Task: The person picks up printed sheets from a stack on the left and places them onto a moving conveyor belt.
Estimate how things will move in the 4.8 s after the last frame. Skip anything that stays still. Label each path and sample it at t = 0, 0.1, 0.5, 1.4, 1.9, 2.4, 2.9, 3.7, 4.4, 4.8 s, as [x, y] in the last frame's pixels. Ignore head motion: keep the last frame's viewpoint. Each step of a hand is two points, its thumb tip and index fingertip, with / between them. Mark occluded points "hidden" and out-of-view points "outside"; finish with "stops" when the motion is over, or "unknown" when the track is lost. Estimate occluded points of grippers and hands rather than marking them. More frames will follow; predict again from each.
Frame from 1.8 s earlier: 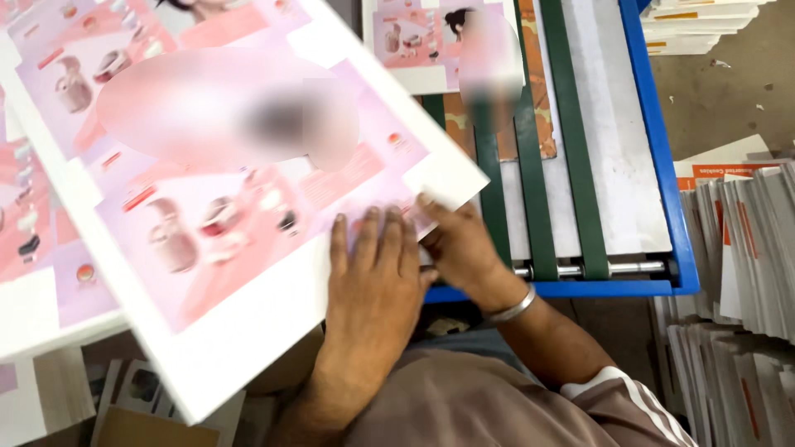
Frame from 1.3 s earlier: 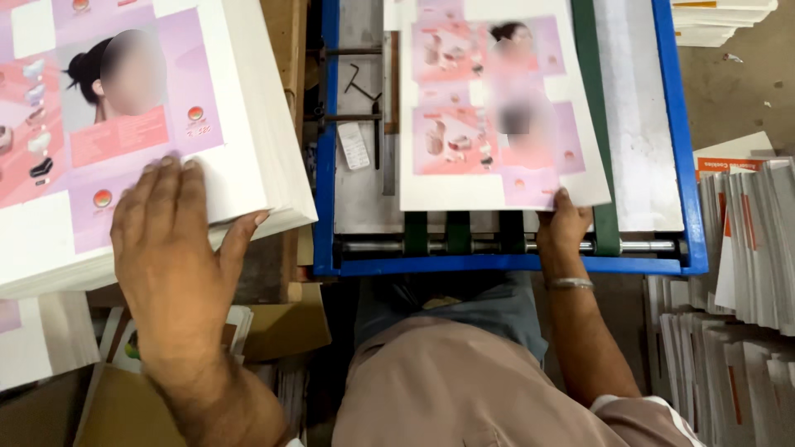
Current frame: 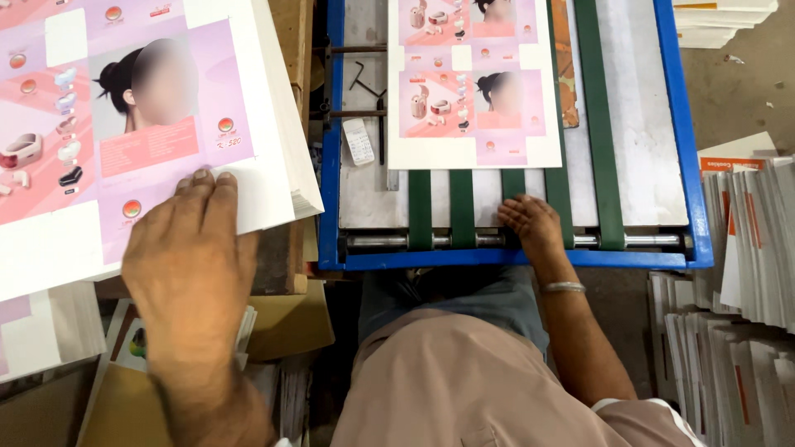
pink printed sheet: [124, 124] [129, 130] [119, 174] [276, 309] [470, 207] [442, 195] [427, 153] [399, 89] stops
pink printed sheet: hidden hidden hidden [46, 323] [46, 323] [58, 289] [29, 288] [33, 274] [221, 241] [469, 157]
left hand: [243, 233]/[221, 187] [238, 231]/[221, 186] [213, 254]/[206, 213] [350, 403]/[322, 357] [210, 288]/[161, 260] [184, 293]/[164, 279] [177, 292]/[162, 275] [166, 306]/[153, 279] [413, 409]/[402, 347] [203, 281]/[147, 246]
right hand: [527, 195]/[517, 195] [523, 201]/[512, 200] [483, 214]/[471, 209] [497, 218]/[492, 204] [563, 268]/[567, 255] [540, 246]/[544, 234] [526, 211]/[522, 207] [506, 200]/[499, 199] [464, 230]/[453, 212] [559, 229]/[563, 223]

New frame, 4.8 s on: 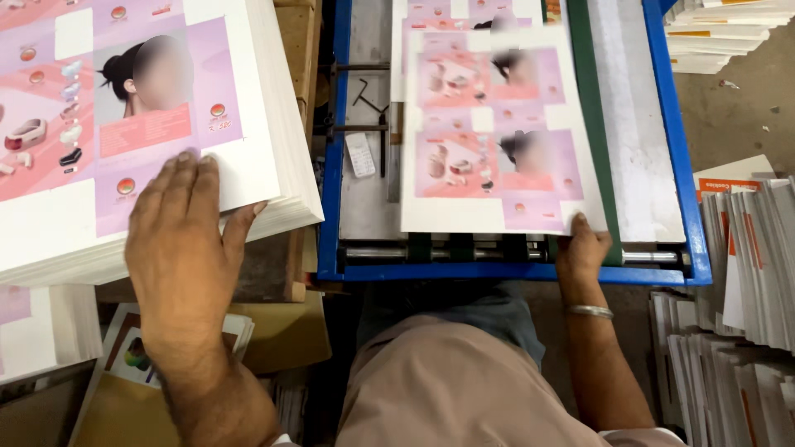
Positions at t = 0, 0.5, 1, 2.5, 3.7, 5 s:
pink printed sheet: [499, 132] [484, 170] [480, 146] [472, 49] [472, 49] hidden
pink printed sheet: [124, 112] [144, 127] [141, 134] [170, 148] [500, 165] [473, 110]
left hand: [251, 207]/[206, 160] [232, 212]/[219, 193] [233, 214]/[221, 197] [292, 238]/[284, 197] [235, 218]/[209, 184] [216, 209]/[212, 188]
right hand: [578, 213]/[582, 209] [565, 268]/[563, 265] [556, 237]/[560, 239] [462, 255]/[436, 231] [572, 261]/[576, 251] [543, 204]/[537, 204]

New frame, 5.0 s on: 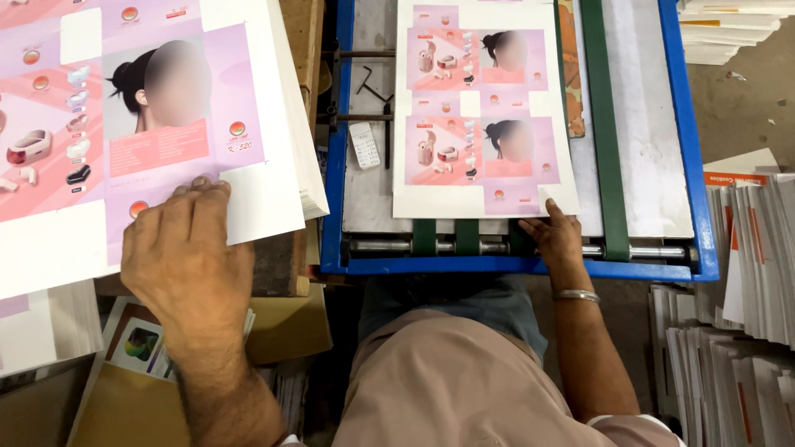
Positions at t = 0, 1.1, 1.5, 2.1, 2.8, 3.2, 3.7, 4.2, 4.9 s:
pink printed sheet: [482, 106] [486, 51] [486, 51] [486, 51] [486, 51] hidden hidden hidden hidden
pink printed sheet: [137, 124] [133, 130] [251, 168] [496, 134] [495, 151] [485, 123] [491, 73] stops
pink printed sheet: hidden hidden [22, 159] [22, 159] [142, 132] [142, 128] [142, 124] [121, 118] [310, 147]
left hand: [221, 211]/[218, 189] [205, 216]/[199, 190] [433, 276]/[411, 228] [246, 214]/[193, 170] [229, 233]/[213, 196] [224, 226]/[214, 195] [230, 241]/[211, 192] [180, 228]/[178, 187] [410, 338]/[391, 275]
right hand: [550, 202]/[544, 202] [482, 220]/[463, 208] [447, 224]/[427, 206] [578, 217]/[587, 207] [562, 252]/[559, 242] [555, 216]/[551, 214] [551, 226]/[543, 224] [507, 219]/[493, 210] [501, 193]/[496, 173]

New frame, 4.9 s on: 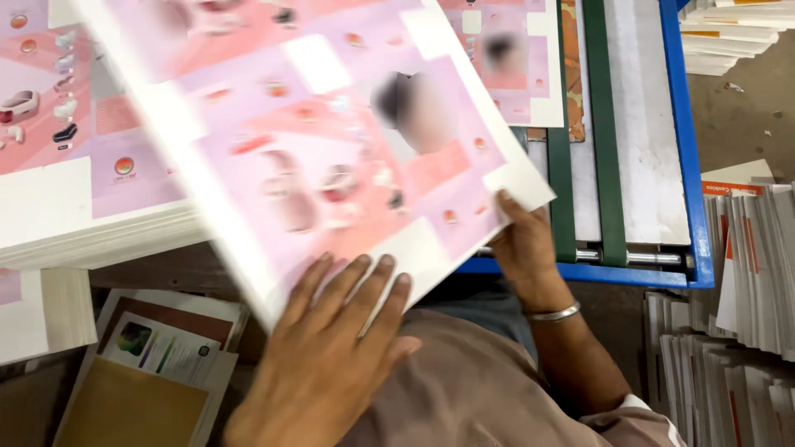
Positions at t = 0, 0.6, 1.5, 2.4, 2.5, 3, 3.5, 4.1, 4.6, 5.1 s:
pink printed sheet: [323, 130] [515, 144] [484, 134] [485, 74] [485, 74] [485, 74] [485, 74] [485, 74] [485, 74] hidden
pink printed sheet: [75, 124] [144, 104] [152, 117] [146, 118] [143, 122] [262, 169] [475, 102] [488, 175] [486, 166] [483, 127]
pink printed sheet: hidden hidden hidden hidden hidden [40, 147] [40, 147] [157, 111] [160, 119] [153, 118]
left hand: [410, 330]/[394, 267] [236, 210]/[210, 170] [209, 204]/[204, 187] [204, 229]/[204, 181] [195, 211]/[198, 164] [430, 291]/[406, 224] [260, 198]/[206, 150] [231, 205]/[212, 181] [224, 215]/[212, 191] [229, 213]/[214, 188]
right hand: [502, 193]/[498, 172] [578, 242]/[581, 232] [548, 233]/[555, 230] [535, 212]/[526, 209] [524, 210]/[513, 204] [454, 213]/[439, 186] [560, 206]/[566, 195] [560, 282]/[565, 271] [553, 269]/[554, 260] [549, 223]/[551, 216]

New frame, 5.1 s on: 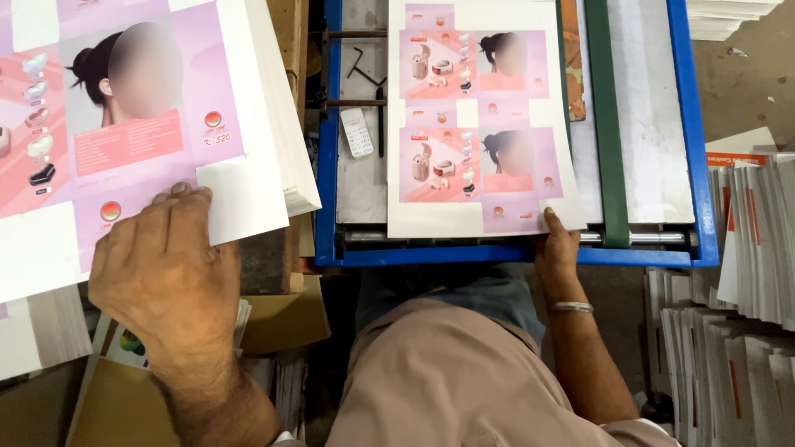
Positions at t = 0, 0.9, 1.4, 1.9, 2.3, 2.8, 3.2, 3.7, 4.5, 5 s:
pink printed sheet: [478, 114] [467, 16] [467, 16] [467, 16] [467, 16] [467, 16] [467, 16] hidden hidden hidden
pink printed sheet: [124, 124] [100, 125] [260, 167] [501, 110] [491, 143] [481, 160] [478, 129] outside stops
pink printed sheet: hidden hidden [5, 155] [5, 155] [122, 124] [136, 120] [121, 124] [123, 114] [105, 122] [72, 96]
left hand: [215, 218]/[196, 195] [221, 207]/[211, 168] [411, 296]/[382, 229] [245, 210]/[201, 161] [225, 213]/[199, 169] [220, 216]/[202, 173] [224, 214]/[201, 174] [223, 217]/[201, 172] [234, 208]/[202, 155] [229, 198]/[204, 166]
right hand: [549, 210]/[551, 202] [493, 215]/[476, 200] [493, 181]/[481, 158] [588, 203]/[595, 191] [569, 253]/[570, 242] [551, 275]/[551, 264] [549, 232]/[544, 229] [550, 251]/[541, 252] [500, 297]/[503, 300] [482, 310]/[490, 311]

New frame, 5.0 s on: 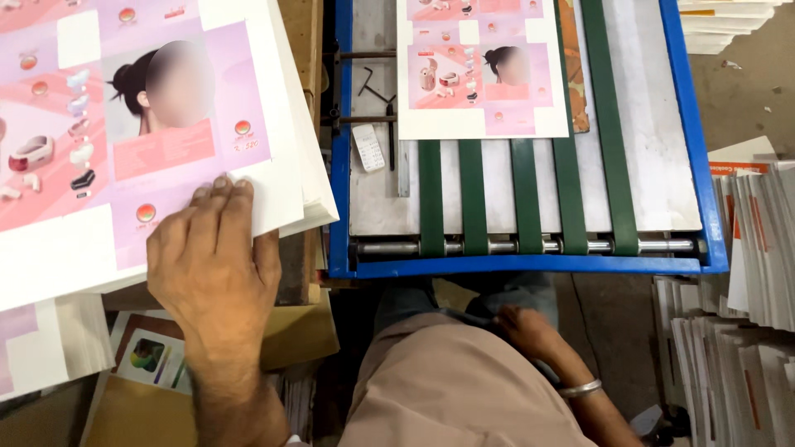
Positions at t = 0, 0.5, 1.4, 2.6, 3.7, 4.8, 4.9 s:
pink printed sheet: [137, 130] [159, 115] [306, 139] [494, 78] [483, 22] stops
pink printed sheet: hidden hidden [113, 164] [180, 129] [286, 159] [492, 154] [490, 150]
pink printed sheet: hidden hidden hidden hidden [76, 175] [182, 137] [181, 137]
left hand: [264, 217]/[243, 189] [268, 220]/[233, 185] [464, 303]/[442, 242] [262, 231]/[254, 194] [455, 289]/[425, 226] [245, 223]/[237, 202] [244, 230]/[236, 205]
right hand: [496, 321]/[503, 322] [473, 262]/[469, 257] [487, 185]/[476, 163] [561, 163]/[562, 157] [465, 188]/[452, 167] [569, 254]/[571, 246] [565, 252]/[567, 242]

